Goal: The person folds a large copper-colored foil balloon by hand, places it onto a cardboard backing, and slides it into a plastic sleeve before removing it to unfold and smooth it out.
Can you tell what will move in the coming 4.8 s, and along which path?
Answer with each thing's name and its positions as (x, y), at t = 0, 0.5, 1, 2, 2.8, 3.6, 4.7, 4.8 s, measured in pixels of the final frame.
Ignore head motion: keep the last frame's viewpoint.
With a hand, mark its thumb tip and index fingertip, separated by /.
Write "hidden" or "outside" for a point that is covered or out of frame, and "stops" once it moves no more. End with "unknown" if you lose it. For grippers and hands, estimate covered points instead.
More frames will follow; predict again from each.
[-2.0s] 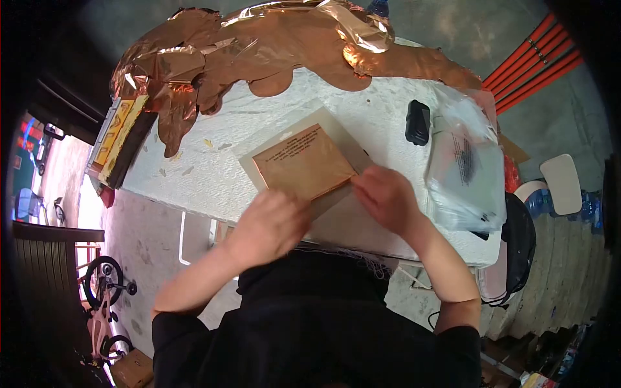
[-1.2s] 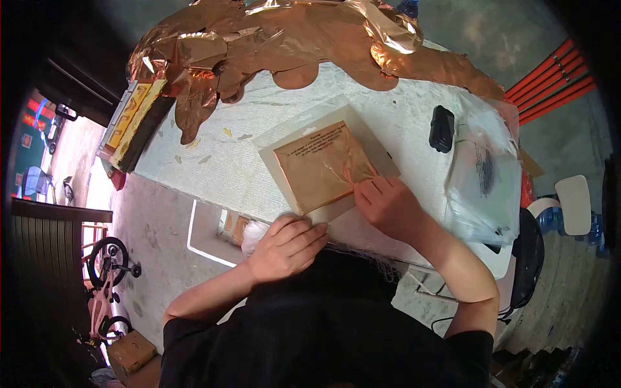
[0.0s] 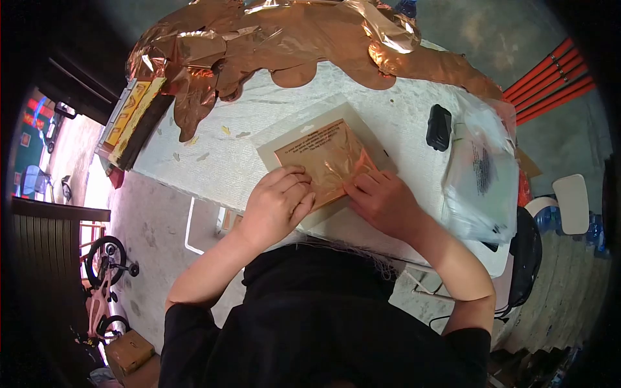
folded copper balloon on card in clear plastic sleeve: (325, 163) (326, 164) (333, 168) (328, 157) (317, 149) (300, 153) (309, 159) (303, 158)
left hand: (310, 196)/(308, 190) (307, 193)/(309, 176) (314, 171)/(325, 138) (308, 170)/(324, 136) (333, 240)/(341, 208) (336, 240)/(340, 210) (320, 246)/(325, 217) (319, 245)/(325, 217)
right hand: (352, 205)/(347, 187) (360, 206)/(354, 191) (363, 205)/(359, 194) (362, 198)/(354, 187) (353, 186)/(350, 178) (345, 189)/(336, 174) (333, 203)/(333, 200) (330, 201)/(329, 196)

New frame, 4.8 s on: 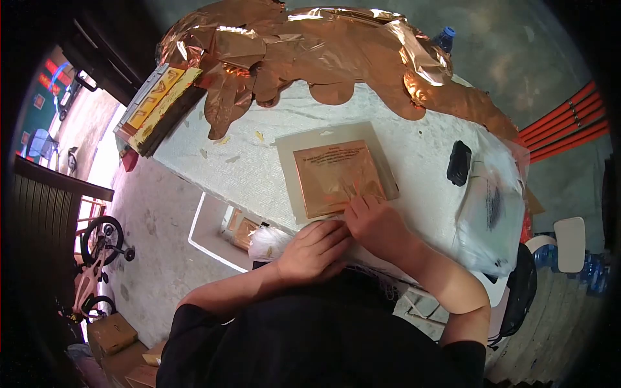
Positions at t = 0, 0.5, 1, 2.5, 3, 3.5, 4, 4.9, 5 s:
folded copper balloon on card in clear plastic sleeve: (337, 178) (340, 176) (347, 181) (353, 174) (362, 172) (363, 177) (356, 174) stops
left hand: (339, 262)/(350, 236) (310, 135)/(307, 122) (335, 132)/(330, 132) (348, 261)/(362, 238) (357, 245)/(367, 226) (325, 186)/(330, 180) (317, 193)/(324, 182) (327, 204)/(334, 189) (327, 203)/(333, 188)
right hand: (356, 221)/(356, 218) (359, 222)/(357, 216) (401, 127)/(405, 125) (368, 221)/(371, 219) (414, 236)/(417, 234) (403, 225)/(406, 221) (357, 226)/(358, 198) (348, 233)/(352, 221) (346, 231)/(349, 221)

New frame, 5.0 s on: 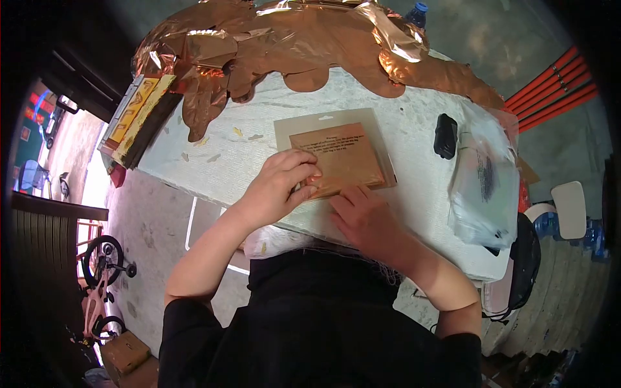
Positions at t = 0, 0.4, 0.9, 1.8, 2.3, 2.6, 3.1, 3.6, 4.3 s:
folded copper balloon on card in clear plastic sleeve: (336, 157) (333, 157) (333, 159) (333, 158) (336, 158) (339, 168) (337, 174) (334, 173) (331, 174)
left hand: (311, 190)/(316, 174) (309, 191)/(316, 176) (310, 190)/(316, 178) (308, 191)/(316, 179) (313, 191)/(317, 180) (308, 199)/(314, 185) (307, 230)/(310, 219) (306, 217)/(302, 213) (290, 208)/(278, 197)
right hand: (333, 216)/(336, 206) (331, 217)/(331, 209) (358, 219)/(356, 211) (307, 224)/(305, 208) (534, 175)/(529, 182) (462, 220)/(469, 225) (401, 241)/(401, 219) (389, 198)/(391, 197) (389, 191)/(393, 183)

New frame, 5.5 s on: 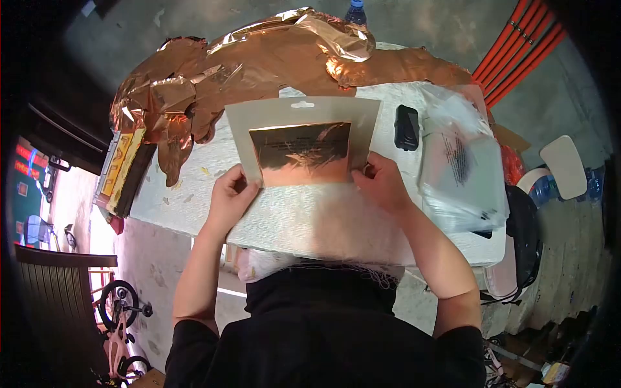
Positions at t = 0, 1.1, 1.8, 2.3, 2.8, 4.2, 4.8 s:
folded copper balloon on card in clear plastic sleeve: (303, 145) (177, 244) (241, 257) (214, 272) stops
copper foil letter A balloon: hidden hidden hidden hidden (162, 121) (239, 138) (267, 167)
left hand: (256, 183)/(258, 176) (156, 256)/(160, 244) (220, 249)/(220, 250) (190, 254)/(196, 257) (180, 159)/(178, 155) (251, 198)/(246, 179) (224, 185)/(220, 160)
right hand: (354, 173)/(349, 166) (255, 205)/(250, 201) (256, 205)/(252, 201) (240, 158)/(229, 149) (197, 150)/(193, 125) (292, 141)/(287, 120) (313, 175)/(304, 147)

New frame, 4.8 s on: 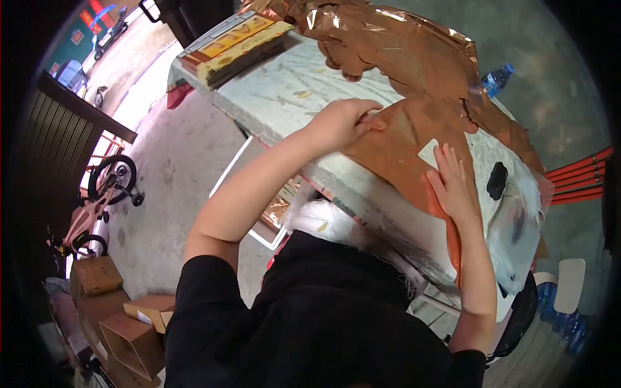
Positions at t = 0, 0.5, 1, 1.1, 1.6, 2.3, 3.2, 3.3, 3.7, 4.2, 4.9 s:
copper foil letter A balloon: (417, 141) (414, 140) (398, 146) (393, 142) (363, 163) stops
copper foil letter F balloon: hidden hidden hidden hidden (400, 54) (407, 60) (452, 146) (450, 153) (442, 164) (439, 164) (437, 158)
left hand: (369, 127)/(379, 105) (356, 133)/(356, 125) (303, 150)/(305, 139) (299, 139)/(298, 133) (356, 56)/(361, 52) (362, 52)/(362, 52) (413, 146)/(428, 130) (410, 141)/(422, 125) (408, 141)/(421, 125) (415, 133)/(422, 115) (411, 119)/(413, 104)
right hand: (431, 171)/(436, 145) (433, 172)/(440, 146) (433, 184)/(442, 156) (432, 185)/(440, 156) (396, 91)/(408, 71) (430, 64)/(432, 67) (431, 200)/(422, 186) (434, 216)/(423, 208) (410, 173)/(429, 143) (399, 198)/(403, 157) (409, 172)/(414, 135)

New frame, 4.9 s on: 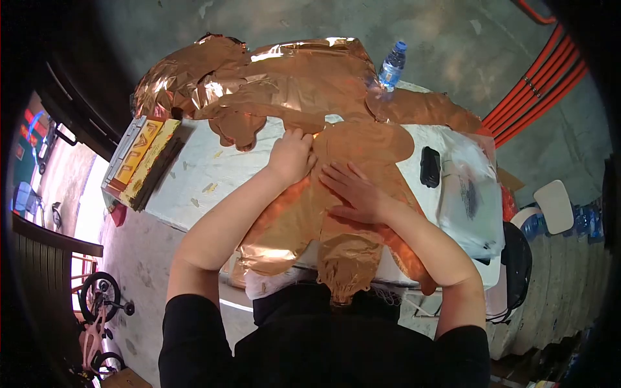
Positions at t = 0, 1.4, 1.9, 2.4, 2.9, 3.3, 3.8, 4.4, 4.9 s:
copper foil letter F balloon: (354, 184) (345, 193) (347, 194) (349, 193) (353, 191) (353, 182) (354, 183) (352, 181) (350, 178)
left hand: (316, 160)/(312, 142) (309, 171)/(314, 147) (309, 174)/(313, 147) (330, 160)/(333, 148) stops
right hand: (332, 212)/(323, 175) (331, 210)/(328, 170) (327, 211)/(327, 170) (327, 211)/(326, 169) (353, 145)/(353, 137) (377, 108)/(386, 111) (373, 104)/(382, 107) (381, 95)/(388, 104) (380, 104)/(376, 94)

